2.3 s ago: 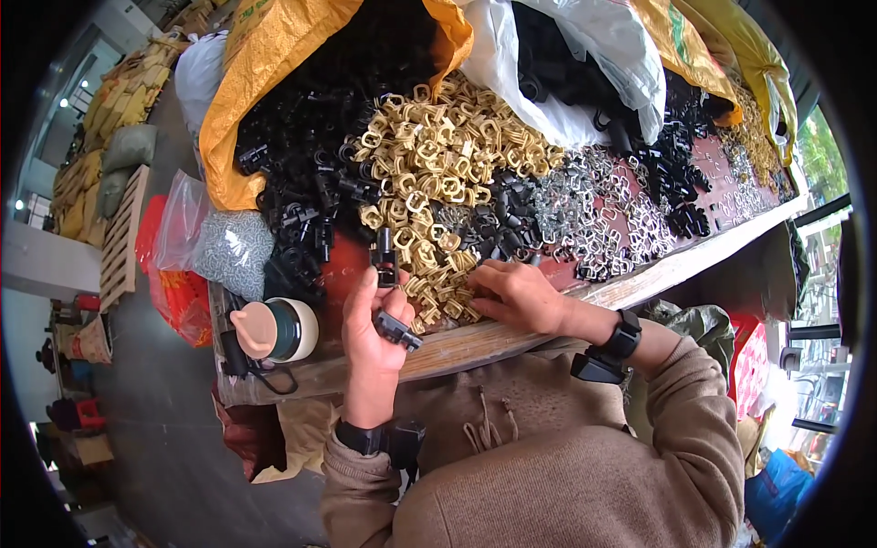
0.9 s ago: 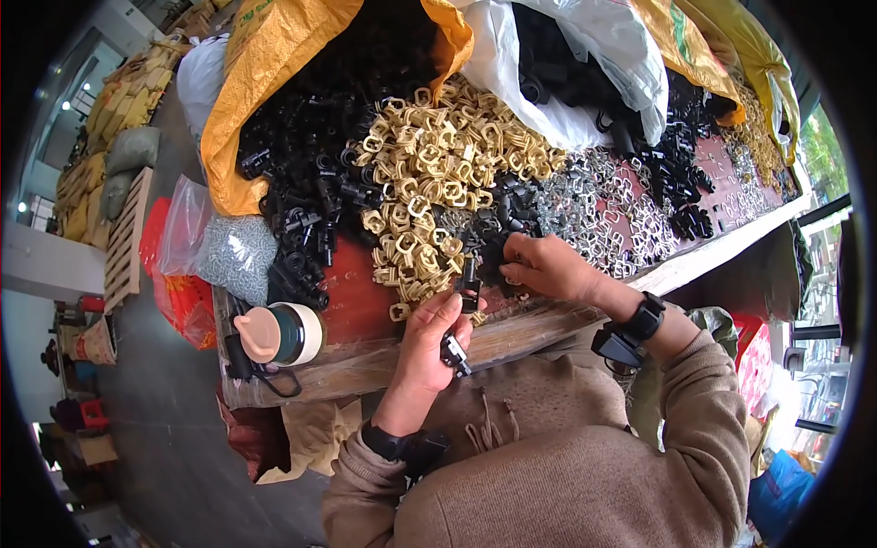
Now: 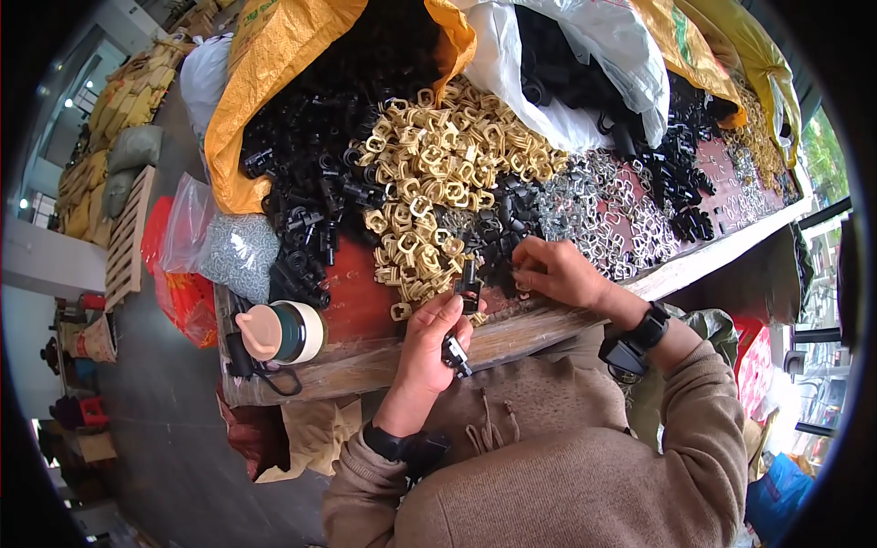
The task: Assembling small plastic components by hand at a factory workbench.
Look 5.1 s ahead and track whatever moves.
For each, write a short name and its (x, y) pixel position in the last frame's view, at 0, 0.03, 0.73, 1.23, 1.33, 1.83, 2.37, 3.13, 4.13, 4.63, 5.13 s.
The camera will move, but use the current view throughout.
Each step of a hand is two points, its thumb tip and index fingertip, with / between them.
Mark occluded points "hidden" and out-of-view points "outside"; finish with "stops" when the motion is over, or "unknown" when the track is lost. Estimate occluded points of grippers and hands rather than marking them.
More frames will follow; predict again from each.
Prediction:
black plastic latch body: (469, 285) (468, 285) (468, 284) (485, 282) (485, 284) (489, 285) (460, 281) (465, 285) (493, 286) (492, 294) (494, 304)
black plastic latch body: (456, 356) (456, 356) (456, 355) (466, 362) (466, 362) (469, 366) (456, 353) (460, 357) (473, 361) stops
beige plastic ring clip: hidden hidden (529, 280) (497, 304) (490, 307) (491, 308) (462, 295) (465, 299) (490, 304) stops
left hand: (456, 301)/(470, 293) (456, 301)/(470, 293) (456, 301)/(470, 293) (473, 311)/(480, 290) (474, 313)/(480, 288) (478, 312)/(489, 297) (453, 296)/(463, 292) (461, 303)/(466, 291) (483, 310)/(485, 291) (481, 308)/(487, 292) (486, 309)/(495, 309)
right hand: (524, 276)/(521, 265) (524, 275)/(522, 264) (538, 282)/(540, 271) (513, 299)/(510, 293) (507, 308)/(505, 301) (498, 303)/(512, 291) (513, 295)/(516, 275) (515, 295)/(513, 281) (512, 310)/(509, 299) (501, 311)/(501, 287) (502, 323)/(496, 290)

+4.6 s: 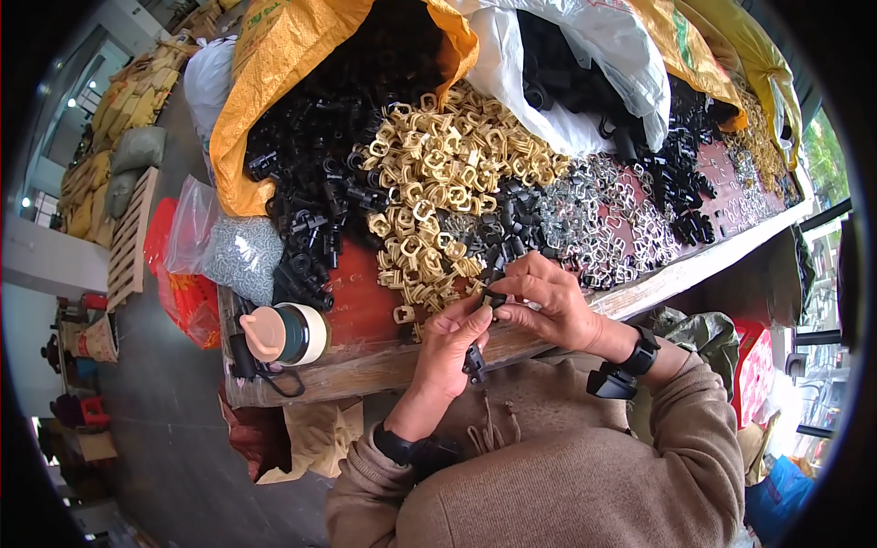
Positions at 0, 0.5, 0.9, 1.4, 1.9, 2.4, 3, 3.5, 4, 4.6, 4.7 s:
black plastic latch body: (493, 297) (495, 307) (489, 301) (478, 294) (465, 304) (464, 318) (460, 314) (458, 341) (459, 306) (495, 286) (515, 295)
black plastic latch body: (474, 363) (475, 367) (467, 361) (460, 358) (451, 358) hidden hidden hidden hidden (478, 351) (490, 361)
beige plastic ring clip: (490, 309) (489, 311) (488, 312) (473, 306) (459, 316) hidden hidden hidden hidden (495, 297) (511, 305)
black plastic cylinder housing: hidden hidden hidden hidden hidden hidden hidden hidden hidden (579, 242) (568, 272)
left hand: (482, 312)/(488, 296) (487, 312)/(496, 313) (476, 307)/(488, 307) (467, 307)/(479, 302) (454, 316)/(463, 300) (455, 333)/(453, 313) (455, 326)/(454, 309) (458, 345)/(453, 325) (455, 312)/(460, 298) (483, 298)/(484, 273) (500, 304)/(504, 280)
right hand: (502, 315)/(501, 290) (503, 326)/(497, 294) (512, 322)/(502, 288) (558, 196)/(554, 179) (551, 95)/(552, 80) (465, 38)/(467, 19) (519, 100)/(502, 79) (515, 61)/(508, 50) (551, 86)/(542, 76) (588, 261)/(570, 234) (577, 292)/(559, 259)

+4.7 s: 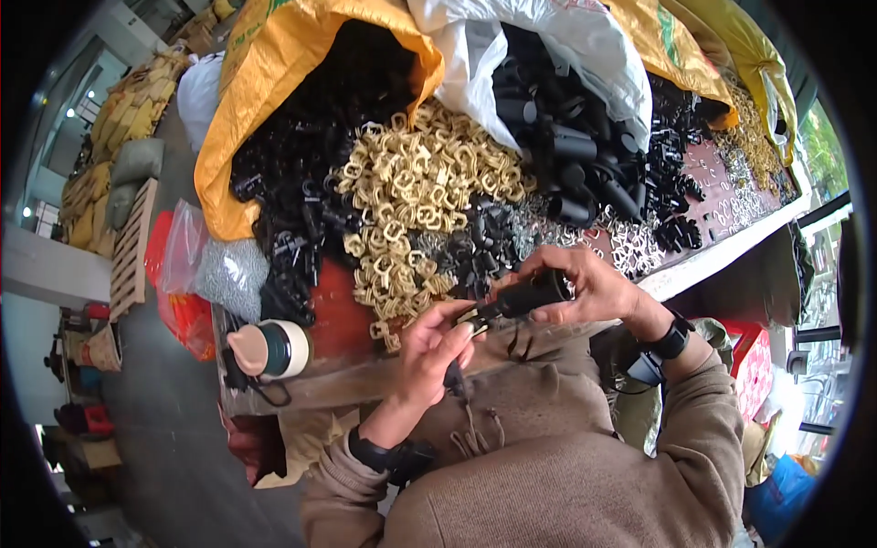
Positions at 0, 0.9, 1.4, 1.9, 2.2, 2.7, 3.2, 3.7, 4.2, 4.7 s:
black plastic latch body: (480, 316) (493, 349) (492, 351) hidden hidden hidden hidden hidden hidden hidden
black plastic latch body: (455, 379) (457, 396) (458, 403) (454, 406) (460, 401) (466, 399) (457, 389) (418, 353) hidden hidden
beige plastic ring clip: (476, 326) (491, 346) (492, 350) hidden hidden hidden hidden hidden hidden hidden
black plastic cylinder housing: (532, 293) (536, 345) (530, 351) (513, 357) (524, 351) (524, 351) (533, 353) (684, 341) hidden hidden
left hand: (463, 326)/(470, 302) (491, 354)/(492, 337) (493, 355)/(496, 342) (490, 354)/(494, 339) (494, 349)/(493, 328) (500, 349)/(489, 312) (473, 341)/(478, 313) (420, 314)/(421, 286) (397, 336)/(407, 307) (382, 352)/(394, 325)
right hand: (539, 314)/(524, 279) (534, 311)/(514, 327) (531, 304)/(508, 323) (529, 305)/(502, 327) (539, 313)/(496, 317) (545, 372)/(487, 323) (566, 347)/(493, 324) (682, 345)/(674, 335) (595, 306)/(597, 298) (535, 302)/(540, 298)

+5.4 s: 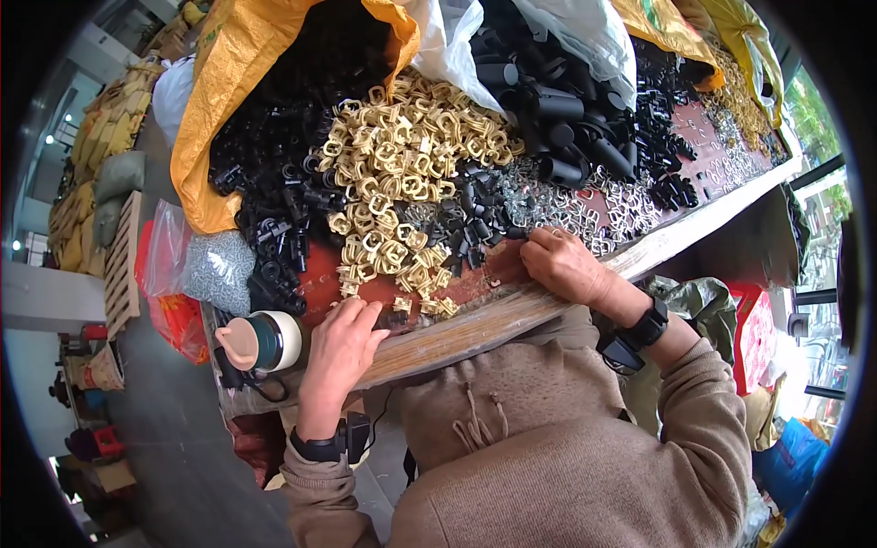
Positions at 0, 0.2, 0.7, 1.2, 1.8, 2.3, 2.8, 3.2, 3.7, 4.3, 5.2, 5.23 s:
black plastic latch body: (389, 322) (382, 309) (438, 288) (445, 288) (473, 306) (482, 301) (472, 302) (464, 302) (479, 301) stops
small silver metal clip: hidden hidden hidden hidden hidden hidden hidden hidden (554, 253) (499, 294) hidden hidden
left hand: (380, 332)/(373, 308) (384, 322)/(374, 305) (427, 291)/(443, 284) (454, 296)/(464, 282) (461, 313)/(478, 293) (471, 318)/(488, 301) (455, 315)/(474, 300) (445, 312)/(464, 297) (462, 313)/(481, 290) (459, 312)/(485, 297) (468, 314)/(482, 293) (469, 315)/(483, 294)
right hand: (533, 262)/(537, 259) (532, 264)/(535, 261) (484, 303)/(483, 296) (490, 317)/(486, 305) (490, 331)/(490, 315) (502, 324)/(500, 314) (592, 232)/(593, 218) (578, 233)/(578, 223) (552, 261)/(552, 280) (516, 307)/(506, 300) (501, 310)/(506, 303) (500, 312)/(507, 304)

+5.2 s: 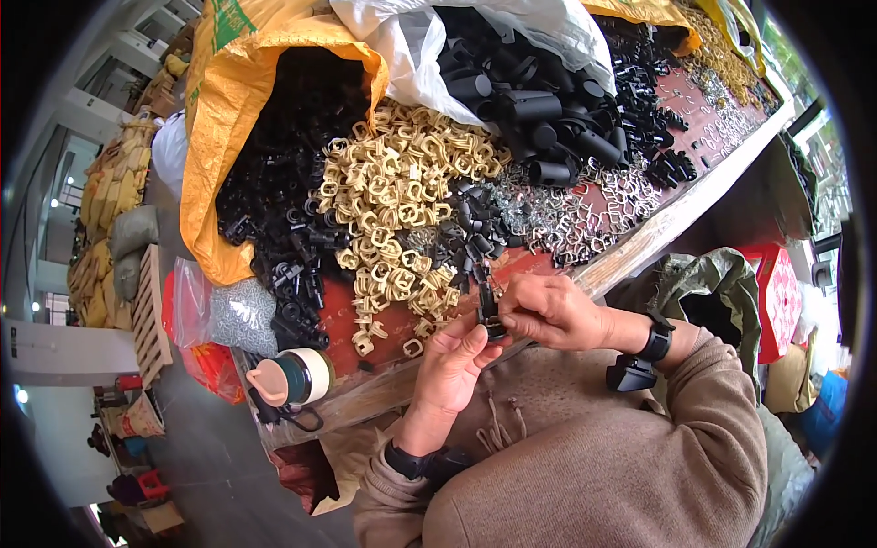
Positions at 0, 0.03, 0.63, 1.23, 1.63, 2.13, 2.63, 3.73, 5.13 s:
black plastic latch body: (489, 314) (489, 315) (473, 325) (421, 304) (411, 308) (444, 311) (453, 315) (424, 313) (471, 337)
beige plastic ring clip: hidden hidden hidden hidden hidden (456, 314) (456, 325) (427, 323) hidden
left hand: (478, 330)/(489, 308) (479, 331)/(491, 308) (463, 344)/(473, 326) (414, 318)/(422, 310) (406, 320)/(410, 314) (437, 327)/(446, 313) (442, 336)/(454, 318) (420, 329)/(424, 314) (457, 333)/(479, 334)
right hand: (507, 323)/(511, 316) (506, 325)/(511, 316) (504, 340)/(497, 325) (467, 301)/(452, 287) (459, 293)/(448, 281) (466, 322)/(467, 314) (459, 322)/(463, 323) (467, 295)/(467, 285) (490, 339)/(480, 314)

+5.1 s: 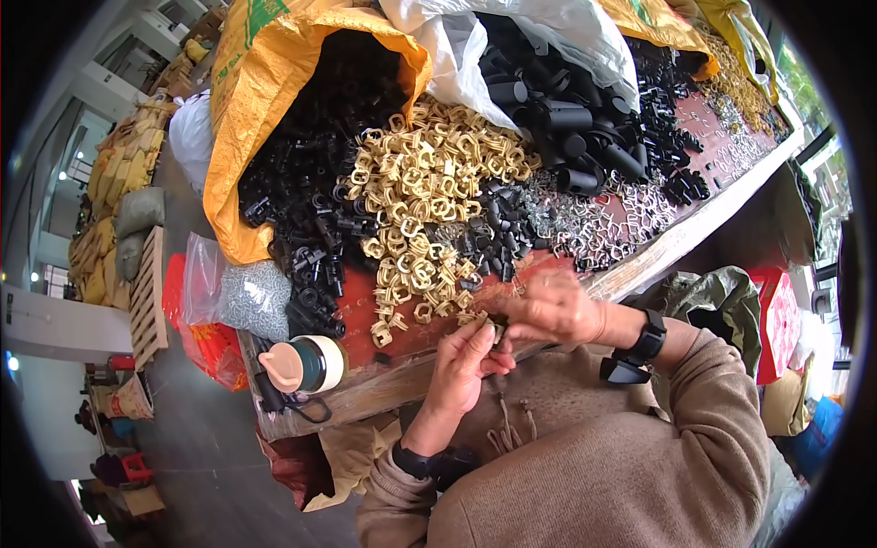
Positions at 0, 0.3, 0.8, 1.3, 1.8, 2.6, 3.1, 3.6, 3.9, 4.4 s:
black plastic latch body: (495, 332) (489, 318) (493, 314) (475, 336) hidden hidden hidden hidden hidden hidden
black plastic cylinder housing: (578, 181) (578, 180) (537, 289) (517, 329) (514, 335) (619, 283) hidden hidden hidden hidden
black plastic latch body: hidden hidden hidden hidden hidden hidden hidden (361, 323) (385, 318) (459, 336)
left hand: (481, 327)/(502, 329) (471, 321)/(490, 333) (478, 317)/(487, 302) (491, 336)/(489, 319) (487, 333)/(487, 314) (485, 346)/(476, 308) (369, 336)/(339, 312) (375, 335)/(352, 314) (400, 327)/(384, 306) (483, 349)/(465, 324)
right hand: (514, 334)/(508, 308) (584, 195)/(585, 166) (549, 309)/(527, 266) (528, 351)/(497, 315) (516, 361)/(495, 321) (620, 292)/(618, 269) (691, 264)/(691, 253) (581, 254)/(582, 249) (579, 252)/(577, 247) (571, 258)/(571, 251)

